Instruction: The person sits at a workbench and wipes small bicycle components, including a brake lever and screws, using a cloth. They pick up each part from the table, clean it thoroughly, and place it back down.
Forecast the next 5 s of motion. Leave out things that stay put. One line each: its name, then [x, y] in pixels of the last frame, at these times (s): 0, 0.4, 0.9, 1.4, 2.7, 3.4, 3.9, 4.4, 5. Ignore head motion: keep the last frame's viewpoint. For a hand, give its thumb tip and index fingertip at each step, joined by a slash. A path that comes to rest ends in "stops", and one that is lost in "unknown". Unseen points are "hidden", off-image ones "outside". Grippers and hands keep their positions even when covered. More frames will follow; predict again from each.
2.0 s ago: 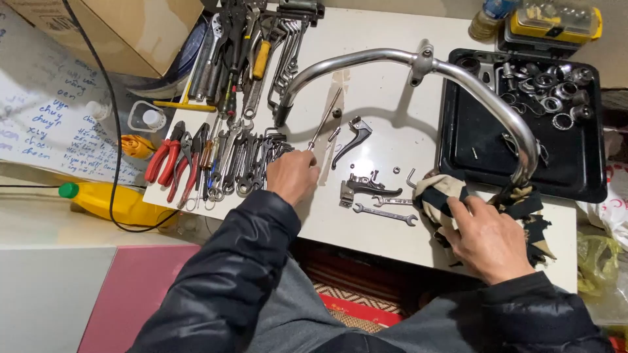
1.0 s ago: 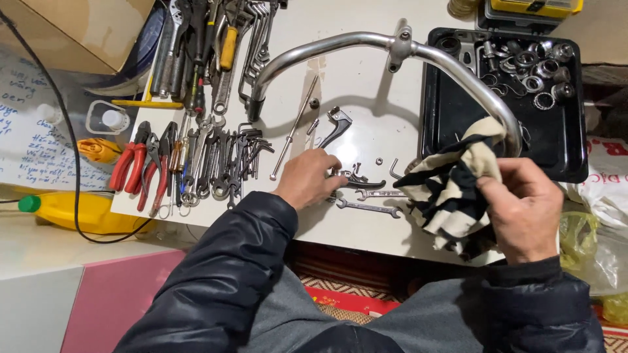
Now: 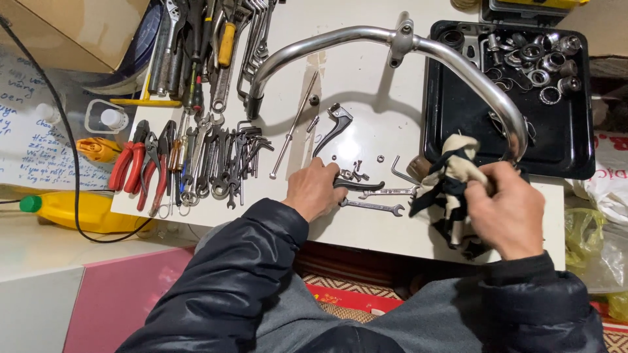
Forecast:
black and cream striped cloth: [451, 181] [431, 198] [429, 198] [429, 198] [430, 187] [432, 174] stops
black and tan camouflage cloth: [513, 212] [513, 212] [513, 212] [513, 212] [513, 212] [513, 212] [513, 212] [515, 208] [445, 186]
small metal clamp: [345, 174] [345, 174] [344, 172] [343, 167] [391, 162] [410, 200] [430, 212] [429, 190] hidden
left hand: [342, 189]/[331, 177] [334, 170]/[331, 168] [334, 166]/[333, 165] [332, 159]/[332, 156] [382, 168]/[377, 162] [396, 200]/[394, 191] [407, 218]/[410, 213] [410, 192]/[414, 193] [401, 182]/[407, 180]
right hand: [477, 186]/[480, 177] [443, 218]/[443, 211] [431, 223]/[440, 206] [435, 220]/[440, 207] [441, 192]/[445, 183] [411, 200]/[401, 184] [417, 208]/[413, 209] [495, 215]/[529, 204] [458, 209]/[460, 179]

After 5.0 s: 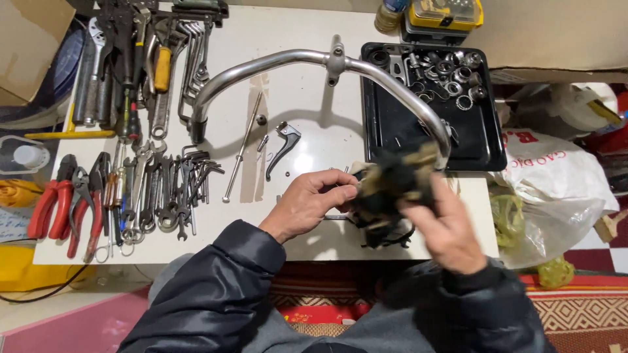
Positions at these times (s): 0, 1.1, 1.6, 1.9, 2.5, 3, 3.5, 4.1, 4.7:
black and tan camouflage cloth: [394, 191] [374, 196] [384, 180] [367, 177] [387, 179] [387, 188] [381, 181] [380, 188] [376, 193]
small metal clamp: hidden hidden hidden hidden [372, 189] [359, 192] hidden hidden [364, 205]
left hand: [353, 190]/[358, 188] [354, 202]/[354, 208] [352, 197]/[353, 189] [355, 198]/[357, 202] [365, 197]/[368, 196] [352, 189]/[355, 194] [355, 196]/[361, 189] [358, 202]/[363, 194] [357, 206]/[362, 200]
right hand: [405, 209]/[403, 182] [378, 198]/[371, 175] [393, 170]/[386, 150] [371, 185]/[367, 177] [393, 167]/[387, 148] [384, 190]/[382, 172] [378, 180]/[380, 176] [378, 189]/[380, 169] [369, 196]/[367, 176]

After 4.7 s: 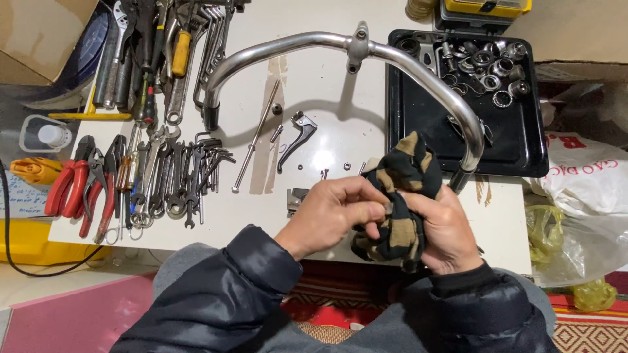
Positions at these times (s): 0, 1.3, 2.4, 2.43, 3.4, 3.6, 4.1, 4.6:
black and tan camouflage cloth: [402, 196] [405, 193] [395, 195] [395, 195] [377, 210] [383, 207] [381, 212] [386, 217]
small metal clamp: [388, 208] [369, 180] hidden hidden hidden hidden hidden hidden
left hand: [380, 209]/[386, 203] [381, 191]/[371, 167] [354, 204]/[382, 162] [356, 205]/[384, 163] [359, 195]/[369, 168] [365, 194]/[370, 164] [357, 199]/[372, 172] [361, 200]/[373, 178]
right hand: [394, 199]/[393, 177] [390, 198]/[401, 172] [381, 206]/[385, 192] [384, 206]/[387, 192] [369, 219]/[373, 181] [389, 193]/[380, 176] [376, 189]/[373, 180] [379, 196]/[376, 189]

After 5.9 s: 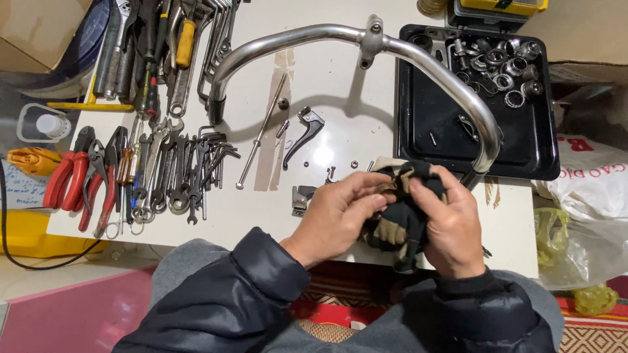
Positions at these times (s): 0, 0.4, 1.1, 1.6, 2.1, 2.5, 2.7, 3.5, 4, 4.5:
black and tan camouflage cloth: [404, 214] [402, 213] [409, 214] [407, 206] [404, 207] [392, 224] [382, 224] [383, 219] [385, 207] [386, 210]
left hand: [380, 198]/[389, 179] [376, 200]/[386, 192] [374, 189]/[389, 191] [384, 200]/[394, 200] [375, 187]/[387, 187] [379, 201]/[384, 187] [383, 194]/[386, 184] [376, 194]/[375, 170] [376, 203]/[383, 180] [381, 202]/[383, 181]
right hand: [410, 184]/[408, 176] [402, 190]/[396, 185] [413, 187]/[398, 190] [402, 197]/[397, 197] [399, 199]/[405, 175] [393, 212]/[381, 195] [392, 204]/[384, 186] [376, 201]/[376, 182] [372, 193]/[381, 179] [375, 197]/[376, 182]

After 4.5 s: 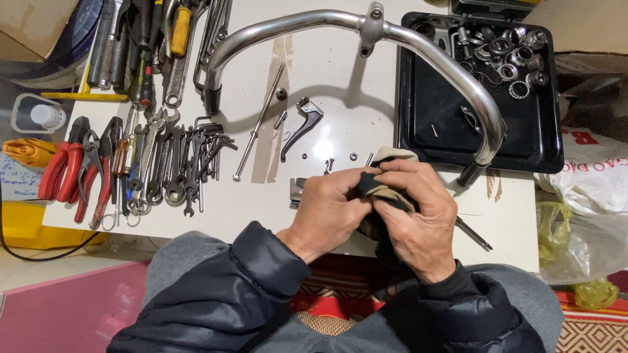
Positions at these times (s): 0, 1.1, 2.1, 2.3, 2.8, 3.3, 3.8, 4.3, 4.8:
black and tan camouflage cloth: [385, 206] [392, 222] [389, 232] [390, 232] [387, 236] [386, 227] [383, 225] [384, 234] [384, 222]
left hand: [380, 198]/[382, 177] [368, 200]/[381, 195] [366, 177]/[377, 189] [373, 182]/[382, 191] [369, 176]/[380, 181] [379, 186]/[383, 175] [380, 191]/[382, 174] [389, 200]/[394, 181] [374, 188]/[380, 173]
right hand: [374, 193]/[375, 177] [388, 194]/[386, 179] [385, 192]/[383, 189] [402, 179]/[392, 194] [393, 191]/[391, 168] [388, 195]/[401, 177] [393, 195]/[389, 184] [394, 202]/[391, 189] [390, 194]/[388, 181]

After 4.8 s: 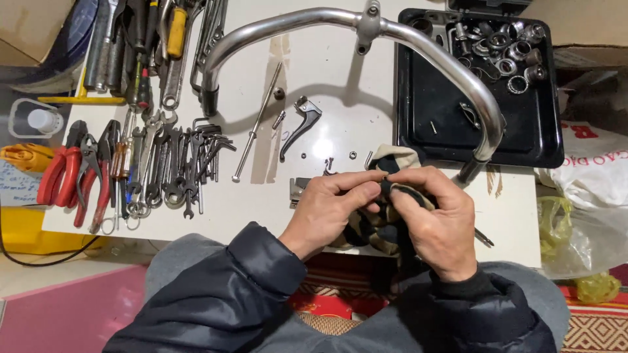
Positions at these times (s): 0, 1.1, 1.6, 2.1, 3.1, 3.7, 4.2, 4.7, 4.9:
black and tan camouflage cloth: [385, 221] [398, 206] [391, 214] [386, 223] [382, 224] [390, 226] [393, 227] [389, 230] [395, 225]
small metal clamp: hidden hidden hidden [381, 182] hidden [391, 197] [396, 199] [395, 201] [392, 205]
left hand: [374, 187]/[380, 172] [376, 186]/[384, 184] [372, 171]/[380, 169] [374, 188]/[383, 171] [373, 180]/[371, 174] [386, 201]/[389, 196] [388, 206]/[398, 200] [386, 206]/[394, 197] [387, 207]/[394, 197]
right hand: [390, 193]/[388, 179] [401, 187]/[405, 169] [407, 189]/[404, 172] [400, 182]/[403, 167] [394, 196]/[397, 179] [401, 186]/[403, 172] [406, 182]/[407, 170] [404, 186]/[406, 172] [415, 176]/[416, 164]

